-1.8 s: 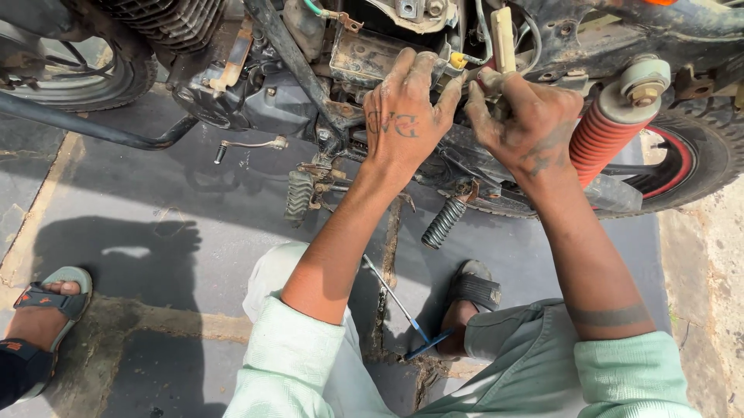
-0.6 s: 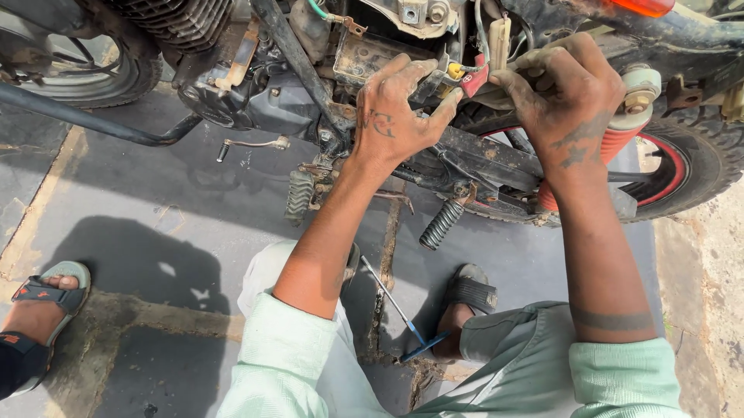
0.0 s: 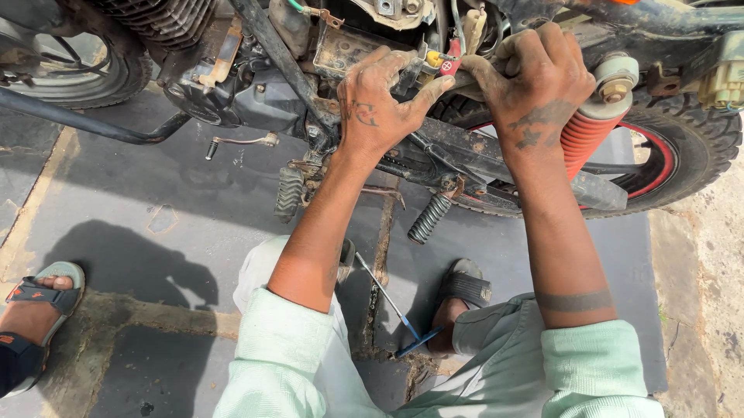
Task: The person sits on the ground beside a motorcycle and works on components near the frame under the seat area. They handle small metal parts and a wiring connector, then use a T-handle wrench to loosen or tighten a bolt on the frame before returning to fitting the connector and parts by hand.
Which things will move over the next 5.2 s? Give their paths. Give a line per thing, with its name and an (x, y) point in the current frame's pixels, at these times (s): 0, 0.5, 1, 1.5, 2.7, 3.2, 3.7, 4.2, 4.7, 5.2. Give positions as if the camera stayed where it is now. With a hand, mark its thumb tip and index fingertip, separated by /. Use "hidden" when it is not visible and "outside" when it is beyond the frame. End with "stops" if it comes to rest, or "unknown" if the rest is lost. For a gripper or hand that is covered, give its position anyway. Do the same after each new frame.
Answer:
flat metal bracket strap: (224, 56) (224, 56) (224, 56) (224, 56) (224, 56) (224, 56) (224, 56) (230, 45) (235, 34) (233, 51)
battery cable terminal with red cover: (451, 60) (452, 60) (460, 62) (494, 66) (465, 25) (444, 37) stops
left hand: (448, 83)/(416, 58) (454, 78)/(416, 61) (462, 75)/(421, 63) (446, 82)/(431, 56) (447, 90)/(427, 45) (311, 68)/(319, 70) (194, 46)/(200, 61) (181, 63)/(185, 49) (225, 73)/(204, 32) (212, 79)/(221, 89)
right hand: (466, 70)/(508, 70) (482, 68)/(495, 63) (482, 68)/(485, 51) (482, 80)/(487, 45) (461, 39)/(482, 14) (400, 181)/(407, 161) (311, 207)/(311, 198) (234, 88)/(206, 63) (251, 66)/(250, 50) (233, 107)/(212, 92)

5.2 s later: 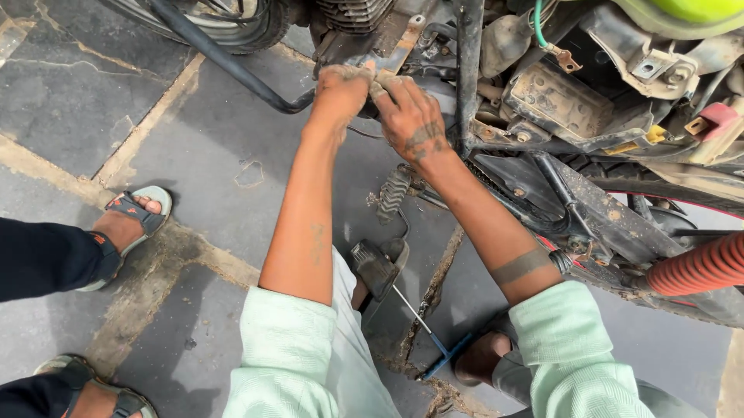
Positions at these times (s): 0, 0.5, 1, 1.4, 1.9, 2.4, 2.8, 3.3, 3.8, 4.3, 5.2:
flat metal bracket strap: (401, 49) (424, 67) (569, 187) (570, 176) (516, 165) (564, 114) (577, 103) (581, 99) (600, 92) (590, 88) (588, 98)
left hand: (368, 67)/(368, 78) (405, 96)/(412, 97) (523, 180)/(522, 196) (508, 138)/(508, 130) (510, 145)/(507, 134) (540, 139)/(537, 111) (552, 141)/(563, 98) (563, 131)/(570, 94) (565, 123)/(612, 83) (569, 134)/(655, 119) (566, 136)/(581, 95)
right hand: (386, 102)/(377, 83) (437, 157)/(435, 145) (578, 206)/(604, 189) (573, 186)/(593, 188) (522, 191)/(527, 184) (579, 124)/(599, 109) (595, 115)/(606, 106) (599, 108)/(609, 98) (560, 146)/(579, 128) (567, 145)/(579, 124) (606, 131)/(628, 120)

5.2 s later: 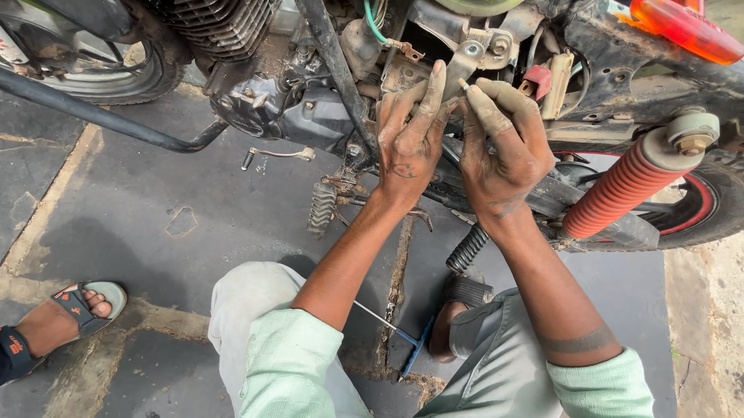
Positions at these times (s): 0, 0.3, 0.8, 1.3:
small silver bolt: (464, 85) (461, 83) (468, 73) (473, 47)
right hand: (464, 99)/(473, 87) (461, 102)/(472, 90) (462, 91)/(471, 78) (466, 72)/(472, 53)

